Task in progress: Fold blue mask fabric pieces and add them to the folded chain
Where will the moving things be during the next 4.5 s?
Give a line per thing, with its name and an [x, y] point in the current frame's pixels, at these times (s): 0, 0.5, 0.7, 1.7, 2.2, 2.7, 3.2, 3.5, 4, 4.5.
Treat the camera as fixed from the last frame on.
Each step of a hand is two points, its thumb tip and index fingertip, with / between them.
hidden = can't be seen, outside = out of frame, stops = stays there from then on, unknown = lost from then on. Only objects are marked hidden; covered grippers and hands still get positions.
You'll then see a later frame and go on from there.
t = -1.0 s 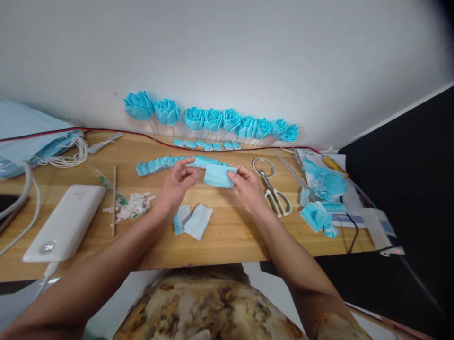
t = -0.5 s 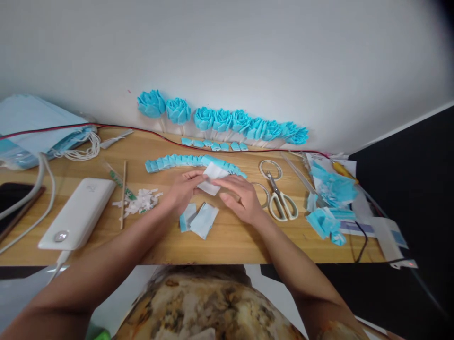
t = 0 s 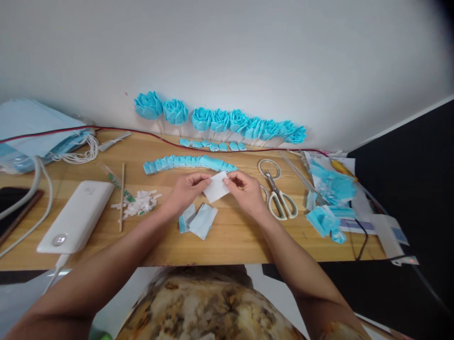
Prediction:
folded blue and white mask fabric piece: [216, 187] [220, 179] [219, 179] [213, 183] [208, 176] [210, 176] [210, 175] [212, 179] [220, 172] [217, 172]
left hand: [214, 180]/[213, 179] [212, 175]/[210, 175] [212, 180]/[206, 179] [217, 185]/[214, 179] [213, 179]/[210, 179] [213, 174]/[213, 184] [217, 185]/[212, 177] [212, 183]/[211, 180] [214, 176]/[210, 170] [210, 179]/[205, 158]
right hand: [224, 180]/[225, 183] [229, 174]/[230, 179] [229, 175]/[230, 180] [223, 179]/[224, 180] [225, 183]/[221, 177] [224, 181]/[223, 182] [224, 181]/[223, 179] [222, 186]/[222, 161] stops

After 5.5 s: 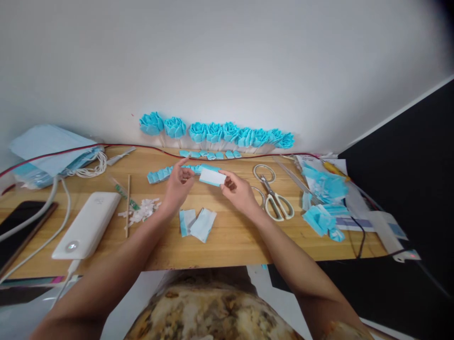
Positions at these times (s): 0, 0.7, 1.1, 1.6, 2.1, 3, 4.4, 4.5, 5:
folded blue and white mask fabric piece: [212, 178] [206, 195] [203, 193] stops
small blue mask fabric piece: [187, 222] [187, 222] [186, 224] [192, 217] [198, 221] [196, 223] [199, 235] stops
blue and white mask fabric rectangle: [203, 225] [203, 225] [200, 230] [249, 214] stops
left hand: [194, 179]/[189, 160] [179, 208]/[186, 202] [179, 229]/[191, 225] [185, 219]/[186, 220] [190, 216]/[193, 214] [187, 225]/[184, 209] [191, 224]/[192, 229] [190, 223]/[191, 229] [192, 223]/[192, 225]
right hand: [222, 186]/[216, 174] [221, 202]/[216, 203] [208, 233]/[200, 234] [251, 229]/[240, 209] [202, 217]/[204, 222] [203, 219]/[205, 225] [203, 229]/[195, 230] stops

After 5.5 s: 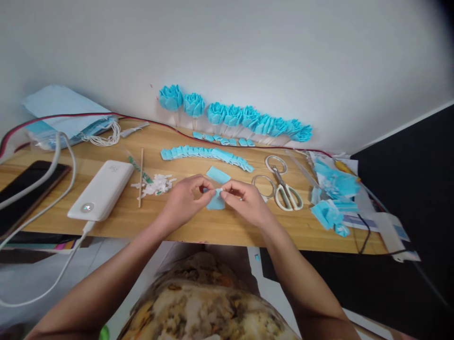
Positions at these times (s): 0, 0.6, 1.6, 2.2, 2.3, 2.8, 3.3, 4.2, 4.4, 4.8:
small blue mask fabric piece: [217, 198] [221, 178] [218, 182] [219, 177] [219, 176] [222, 168] [215, 170] [220, 171] stops
left hand: [211, 189]/[211, 192] [217, 180]/[216, 182] [213, 182]/[217, 186] [213, 180]/[216, 182] [213, 180]/[217, 181] [216, 181]/[217, 183] [213, 181]/[216, 184] [213, 183]/[215, 187] [212, 182]/[213, 186] [214, 183]/[214, 191]
right hand: [222, 193]/[222, 198] [225, 177]/[222, 181] [222, 182]/[219, 186] [224, 180]/[218, 182] [227, 178]/[220, 184] [228, 177]/[227, 184] [223, 182]/[220, 184] [222, 178]/[222, 184] [225, 178]/[219, 184] [219, 181]/[220, 187]

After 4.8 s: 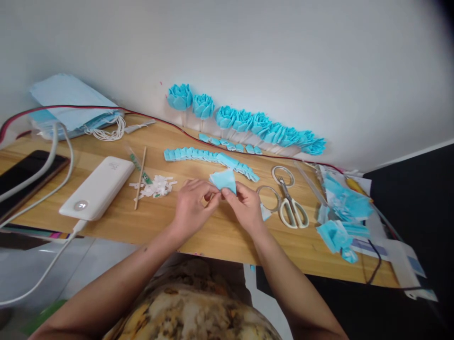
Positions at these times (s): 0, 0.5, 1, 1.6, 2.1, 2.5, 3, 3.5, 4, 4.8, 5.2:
small blue mask fabric piece: [224, 181] [246, 169] [250, 170] [240, 173] [231, 166] [233, 170] [234, 171] [240, 169] [240, 172] [208, 161] [206, 201]
left hand: [216, 191]/[215, 200] [216, 193]/[214, 199] [152, 172]/[160, 171] [194, 171]/[197, 161] [230, 161]/[221, 170] [228, 163]/[224, 177] [229, 178]/[220, 185] [229, 168]/[225, 183] [231, 185]/[224, 190] [206, 161]/[206, 162] [202, 206]/[213, 186]
right hand: [221, 190]/[222, 196] [238, 179]/[236, 188] [242, 178]/[239, 187] [235, 181]/[231, 190] [242, 186]/[236, 177] [236, 172]/[238, 182] [240, 174]/[242, 171] [245, 173]/[248, 159] [246, 172]/[250, 156] [243, 174]/[238, 165] [242, 175]/[236, 169]

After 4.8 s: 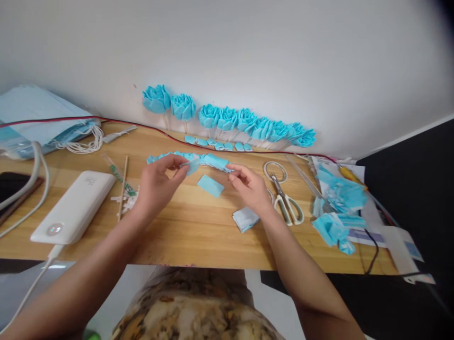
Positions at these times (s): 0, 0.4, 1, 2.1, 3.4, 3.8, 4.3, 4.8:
small blue mask fabric piece: [190, 167] [193, 210] [198, 219] [185, 206] stops
blue and white mask fabric rectangle: [245, 219] [245, 219] [245, 219] [245, 219] [213, 183] [213, 187] [199, 172] [204, 180]
blue mask fabric rectangle: hidden hidden hidden hidden [215, 189] [219, 191] [249, 178] [213, 209]
left hand: [189, 168]/[189, 168] [190, 215]/[200, 192] [193, 223]/[200, 196] [171, 206]/[183, 202] [217, 181]/[210, 182] [213, 179]/[207, 188] [198, 163]/[193, 171] [204, 169]/[199, 175]
right hand: [230, 176]/[225, 167] [231, 177]/[223, 170] [228, 207]/[214, 194] [207, 190]/[200, 176] [223, 176]/[220, 171] [222, 177]/[221, 178] [257, 167]/[252, 169] [227, 201]/[221, 201]

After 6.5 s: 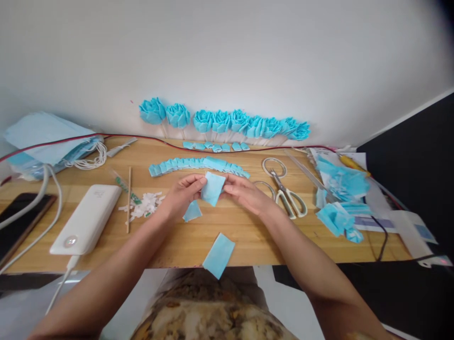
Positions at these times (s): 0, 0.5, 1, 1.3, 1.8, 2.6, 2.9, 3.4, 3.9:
small blue mask fabric piece: [192, 212] [192, 212] [199, 201] stops
blue and white mask fabric rectangle: [213, 188] [230, 170] [238, 164] [242, 163] [239, 168] [216, 177] [218, 178] [209, 173] [215, 172]
left hand: [209, 179]/[209, 183] [194, 174]/[198, 173] [188, 207]/[196, 201] [220, 252]/[216, 247] [221, 195]/[223, 201] [210, 175]/[208, 160] [211, 176]/[211, 164] [209, 175]/[209, 166] [214, 174]/[213, 166]
right hand: [222, 188]/[215, 186] [235, 173]/[233, 169] [245, 165]/[242, 162] [249, 164]/[245, 160] [243, 167]/[240, 163] [228, 175]/[227, 162] [226, 179]/[225, 166] [229, 181]/[226, 167] [226, 179]/[227, 179]

